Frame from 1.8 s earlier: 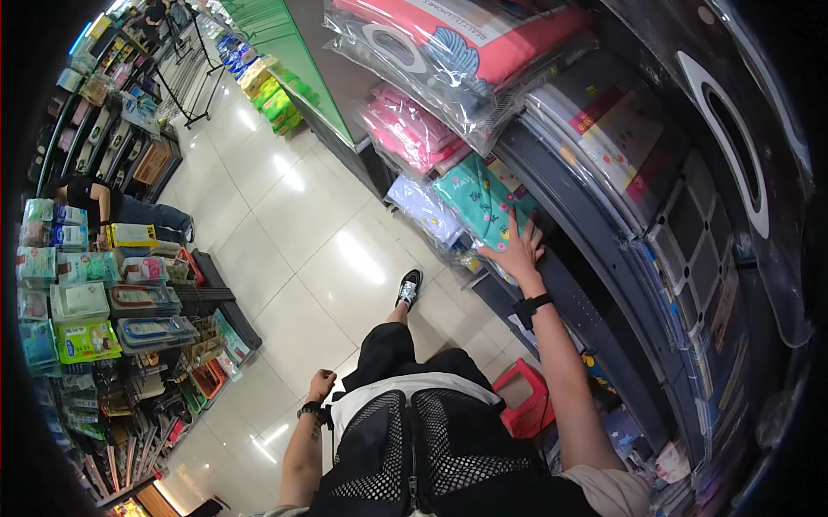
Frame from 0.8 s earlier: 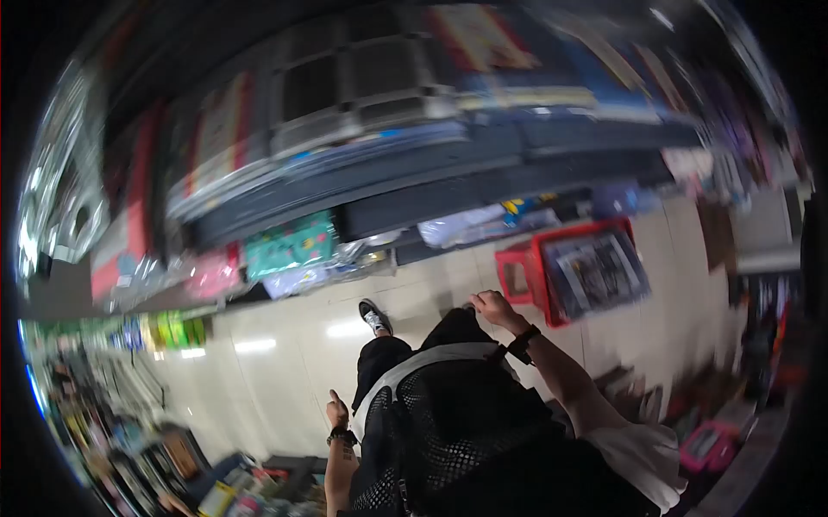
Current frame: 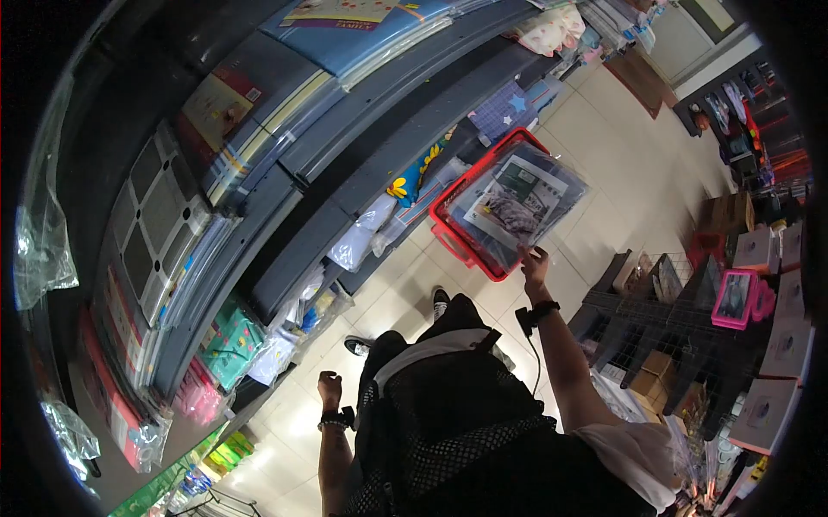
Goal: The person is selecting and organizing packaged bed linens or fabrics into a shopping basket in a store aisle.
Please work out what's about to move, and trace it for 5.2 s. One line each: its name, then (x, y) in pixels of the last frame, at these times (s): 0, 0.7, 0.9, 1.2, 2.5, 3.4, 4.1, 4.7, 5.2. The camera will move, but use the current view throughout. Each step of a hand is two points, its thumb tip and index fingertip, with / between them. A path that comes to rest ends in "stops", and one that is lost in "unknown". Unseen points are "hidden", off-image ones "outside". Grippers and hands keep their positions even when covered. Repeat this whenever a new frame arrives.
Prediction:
gray-lavender bedding package: (517, 203) (515, 196) (514, 197) (513, 195) (305, 263) (295, 260) (281, 281) stops
left hand: (337, 377)/(334, 375) (353, 382)/(353, 382) (352, 386)/(352, 386) (351, 387)/(351, 388) (289, 326)/(281, 323) (274, 327)/(277, 325) (308, 290)/(318, 288) (316, 340)/(322, 355) (348, 384)/(343, 389)
right hand: (520, 247)/(535, 249) (517, 232)/(519, 231) (516, 219)/(516, 210) (516, 207)/(519, 197) (312, 253)/(310, 235) (315, 266)/(305, 236) (443, 262)/(444, 263) (510, 241)/(513, 243) (525, 228)/(544, 231)

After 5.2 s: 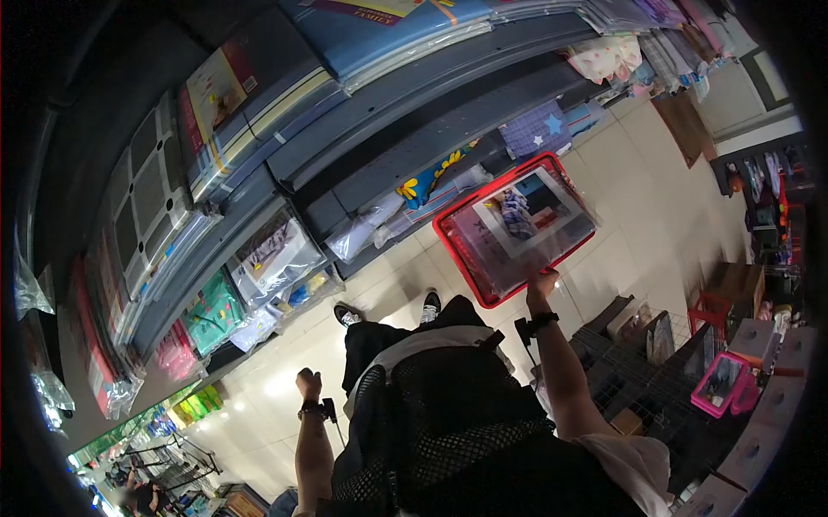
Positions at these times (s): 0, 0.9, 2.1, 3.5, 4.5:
pink bedding package with plaid bed photo: (521, 224) (519, 225) (307, 339) (277, 339) (271, 271)
left hand: (318, 374)/(313, 377) (331, 371)/(326, 376) (260, 368)/(253, 356) (250, 386)/(227, 353) (262, 337)/(266, 335)
right hand: (527, 263)/(547, 269) (540, 242)/(538, 246) (358, 354)/(346, 319) (304, 353)/(295, 316) (310, 288)/(300, 257)

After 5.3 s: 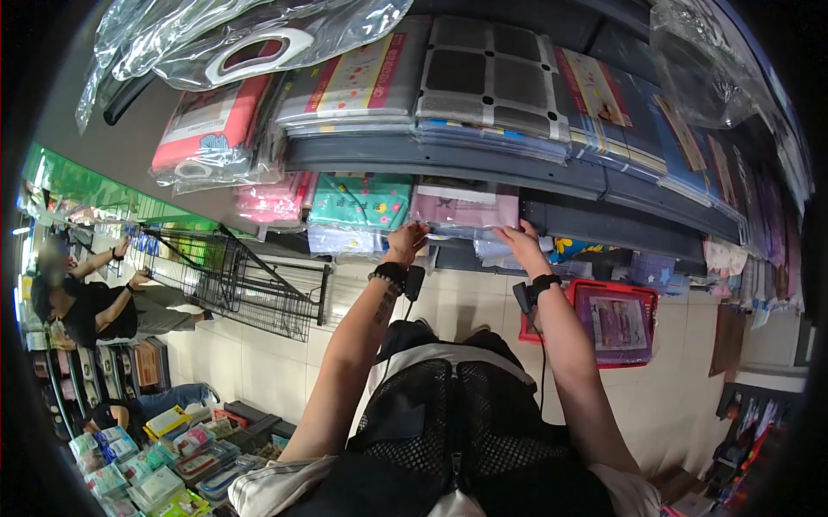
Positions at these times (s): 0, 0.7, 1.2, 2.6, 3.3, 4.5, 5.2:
purple bedding package: (616, 323) (616, 323) (616, 323) (639, 321) (528, 262) (465, 207) (467, 201)
left hand: (415, 225)/(419, 226) (352, 321)/(346, 330) (388, 323)/(390, 316) (427, 309)/(428, 309) (475, 289)/(471, 267) (420, 232)/(413, 226) (370, 287)/(367, 299)
right hand: (508, 227)/(512, 219) (567, 357)/(564, 362) (602, 354)/(601, 363) (652, 326)/(658, 323) (582, 277)/(579, 257) (503, 245)/(516, 204) (561, 306)/(558, 323)

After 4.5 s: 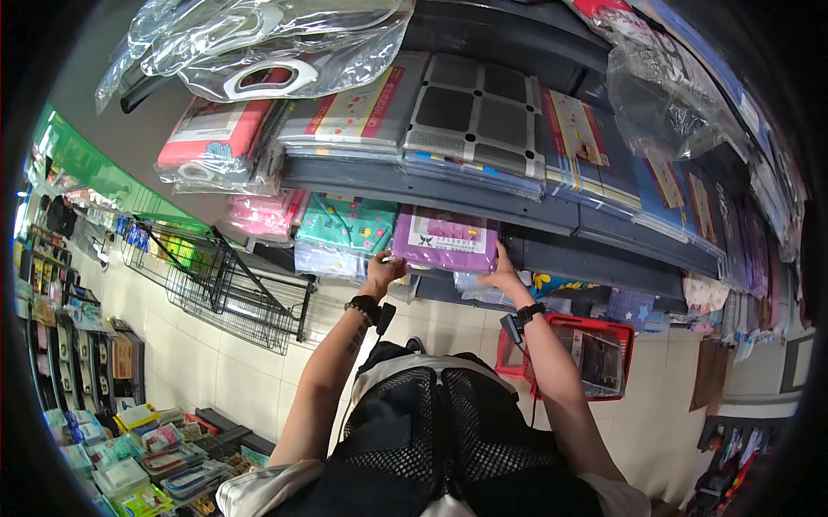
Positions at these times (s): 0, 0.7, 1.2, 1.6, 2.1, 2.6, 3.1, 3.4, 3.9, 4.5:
dark gray bedding package: (591, 359) (591, 359) (591, 359) (591, 359) (591, 359) (606, 368) (609, 365) (616, 365) (616, 355) (624, 362)
left hand: (401, 258)/(395, 252) (349, 307)/(346, 318) (359, 348)/(357, 346) (384, 321)/(388, 318) (373, 377)/(371, 374) (398, 389)/(395, 387) (403, 405)/(400, 404) (406, 412)/(402, 410) (400, 395)/(397, 395) (442, 344)/(440, 342)
right hand: (479, 276)/(495, 237) (534, 337)/(529, 354) (520, 415)/(521, 422) (547, 407)/(550, 407) (576, 390)/(581, 393) (577, 383)/(581, 397) (584, 384)/(581, 382) (588, 380)/(589, 378) (592, 373)/(601, 359) (631, 367)/(633, 362)

